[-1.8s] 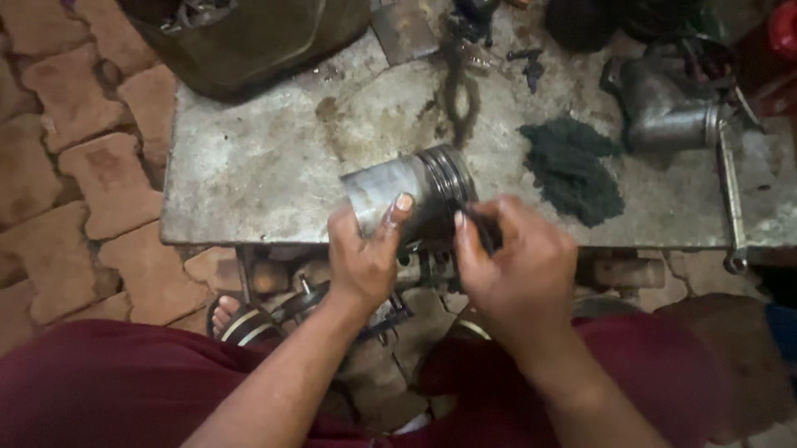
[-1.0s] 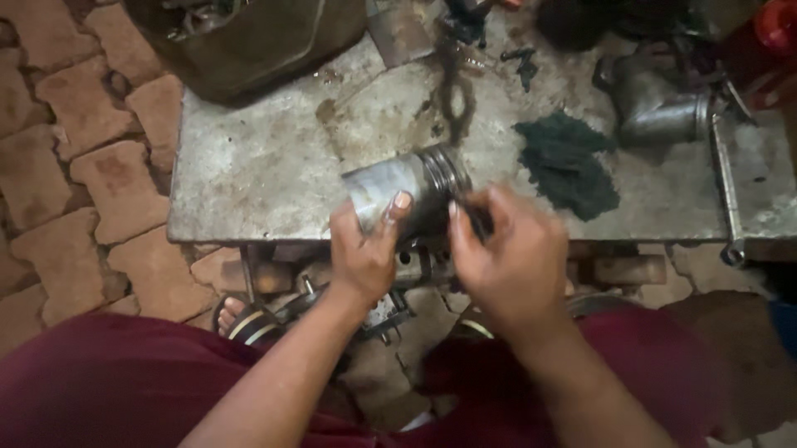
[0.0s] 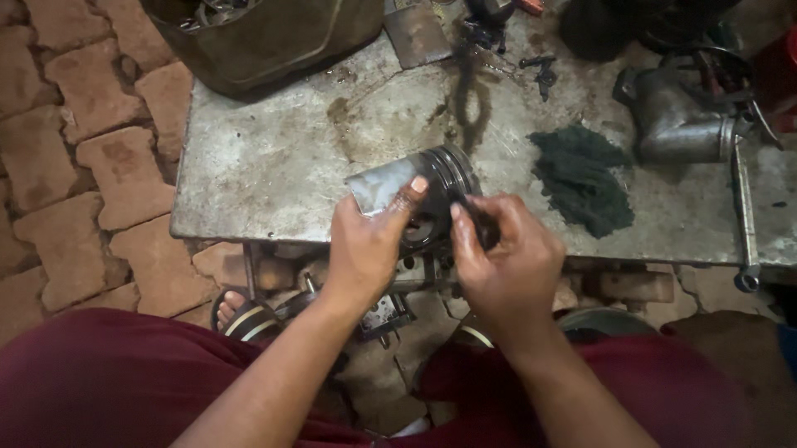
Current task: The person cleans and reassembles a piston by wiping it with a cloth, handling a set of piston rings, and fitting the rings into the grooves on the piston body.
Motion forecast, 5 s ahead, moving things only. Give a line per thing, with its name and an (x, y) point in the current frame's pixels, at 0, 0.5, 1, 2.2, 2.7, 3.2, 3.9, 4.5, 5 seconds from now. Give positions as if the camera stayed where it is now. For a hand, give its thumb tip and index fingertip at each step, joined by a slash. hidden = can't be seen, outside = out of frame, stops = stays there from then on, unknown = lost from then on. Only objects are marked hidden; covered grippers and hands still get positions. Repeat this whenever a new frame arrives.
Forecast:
dark green rag: (583, 177) (583, 177) (583, 177) (485, 211) (410, 245) (480, 206) (367, 207) (477, 211) (369, 227)
left hand: (415, 191)/(412, 196) (418, 198)/(416, 195) (408, 195)/(401, 190) (383, 182)/(380, 209) (375, 255)/(368, 278) (326, 226)/(327, 242) (312, 211)/(343, 210) (231, 169)/(277, 161) (79, 173)/(152, 141)
right hand: (458, 209)/(470, 202) (471, 212)/(483, 203) (450, 240)/(478, 196) (477, 241)/(499, 201) (427, 224)/(404, 190) (524, 212)/(515, 145) (379, 270)/(379, 226) (494, 212)/(504, 156) (305, 321)/(318, 233)

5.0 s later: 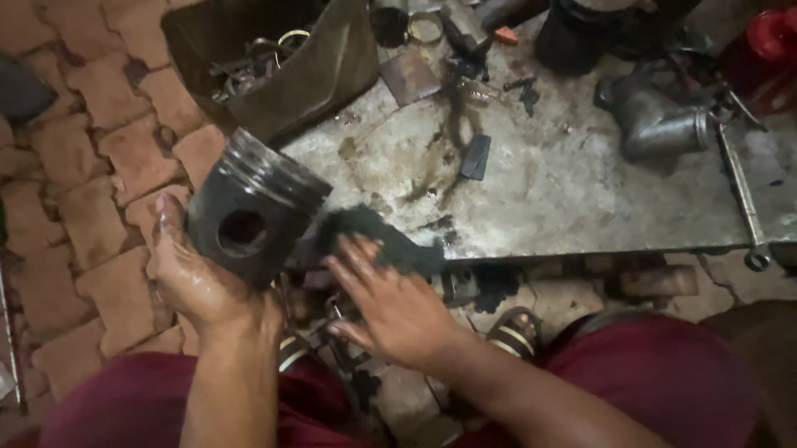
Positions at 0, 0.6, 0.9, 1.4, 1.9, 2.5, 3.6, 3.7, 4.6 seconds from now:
dark green rag: (380, 243) (500, 162) (429, 217) (563, 195) (456, 197) (434, 213) (408, 167) (402, 166) (478, 171)
left hand: (154, 206)/(205, 179) (164, 211)/(206, 184) (193, 202)/(229, 182) (221, 203)/(243, 181) (303, 200)/(331, 218) (372, 210)/(378, 226) (384, 223)/(388, 229) (376, 215)/(372, 222) (362, 196)/(363, 223)
right hand: (329, 327)/(336, 251) (499, 207)/(482, 158) (447, 259)/(425, 214) (524, 211)/(556, 169) (470, 217)/(466, 184) (413, 166)/(395, 160) (419, 175)/(398, 169) (419, 188)/(407, 173) (490, 183)/(485, 144)

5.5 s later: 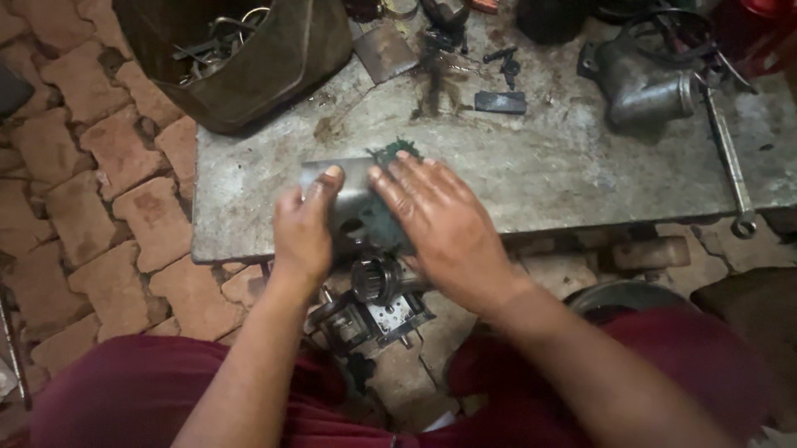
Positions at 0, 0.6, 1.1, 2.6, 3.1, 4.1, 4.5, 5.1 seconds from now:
dark green rag: (389, 205) (596, 160) (565, 131) stops
left hand: (328, 174)/(339, 193) (341, 197)/(341, 179) (341, 215)/(352, 188) (383, 186)/(388, 202) (383, 179)/(395, 188) (398, 162)/(392, 184) (400, 161)/(387, 192) (400, 159)/(395, 179)
right hand: (394, 257)/(381, 171) (557, 176)/(591, 126) (551, 123)/(571, 83) (454, 193)/(461, 166) (477, 195)/(462, 168) (450, 186)/(436, 168) (443, 182)/(432, 171) (438, 176)/(428, 163)

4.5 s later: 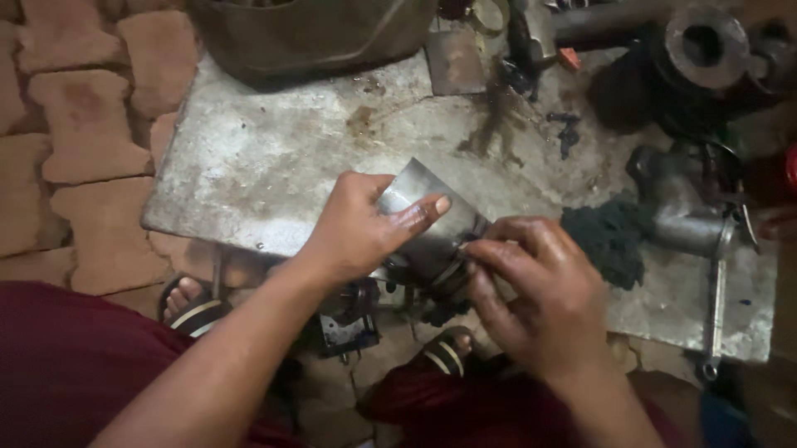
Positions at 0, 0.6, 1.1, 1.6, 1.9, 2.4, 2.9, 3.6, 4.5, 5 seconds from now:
left hand: (442, 207)/(407, 227) (446, 207)/(424, 218) (445, 210)/(426, 219) (444, 203)/(427, 210) (449, 197)/(421, 215) (452, 192)/(435, 204) (449, 183)/(427, 203) (451, 182)/(418, 208) (448, 191)/(416, 188) (445, 200)/(405, 209)
right hand: (483, 255)/(477, 238) (484, 251)/(480, 231) (483, 261)/(479, 239) (475, 269)/(477, 248) (477, 267)/(480, 247) (478, 266)/(477, 244) (462, 286)/(467, 262) (476, 273)/(480, 248) (473, 266)/(465, 244) (479, 262)/(474, 240)

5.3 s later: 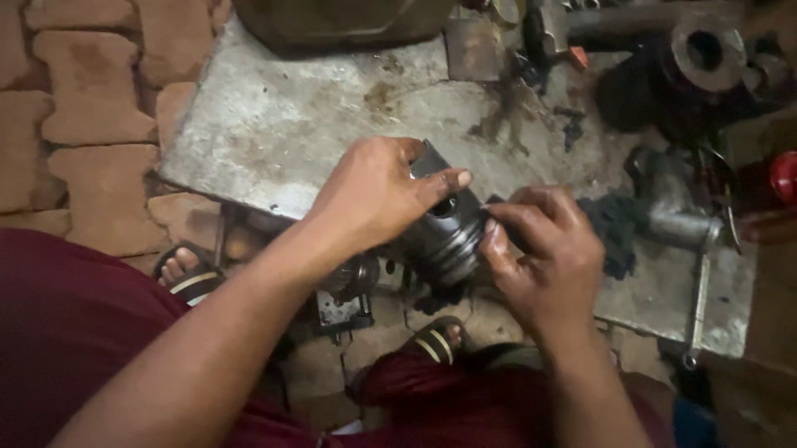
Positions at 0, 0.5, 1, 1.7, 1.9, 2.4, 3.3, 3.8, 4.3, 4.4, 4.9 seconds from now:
dark green rag: (610, 230) (610, 230) (610, 230) (610, 230) (610, 230) (610, 230) (610, 230) (610, 230) (610, 230) (610, 230) (617, 249)
left hand: (460, 186)/(427, 189) (466, 186)/(408, 195) (455, 177)/(437, 164) (449, 171)/(432, 168) (456, 171)/(427, 158) (461, 166)/(422, 162) (463, 161)/(433, 165) (458, 160)/(413, 146) (437, 179)/(411, 169) (434, 171)/(417, 174) (427, 170)/(414, 174)
right hand: (485, 239)/(481, 215) (477, 250)/(477, 229) (505, 222)/(504, 206) (475, 246)/(476, 225) (473, 249)/(472, 226) (489, 241)/(491, 221) (474, 260)/(474, 240) (516, 222)/(523, 200) (518, 225)/(540, 192) (536, 227)/(570, 196) (624, 260)/(644, 233)

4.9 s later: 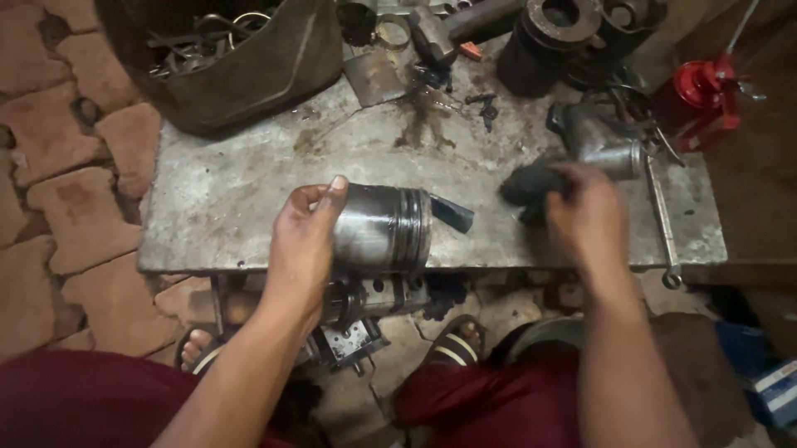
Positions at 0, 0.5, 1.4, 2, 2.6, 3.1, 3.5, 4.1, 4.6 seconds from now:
dark green rag: (536, 187) (363, 204) (473, 266) (513, 288) stops
left hand: (338, 181)/(340, 190) (330, 192)/(337, 196) (339, 169)/(339, 185) (346, 170)/(349, 185) (338, 174)/(340, 188) (341, 170)/(341, 187) (340, 181)/(338, 198) (350, 180)/(347, 197) (364, 182)/(361, 201)
right hand: (548, 194)/(554, 165) (383, 236)/(363, 182) (487, 294)/(506, 295) (456, 288)/(462, 290) (507, 281)/(496, 280) (593, 289)/(591, 286) (693, 326)/(692, 324) (404, 174)/(409, 158) (401, 285)/(417, 276)

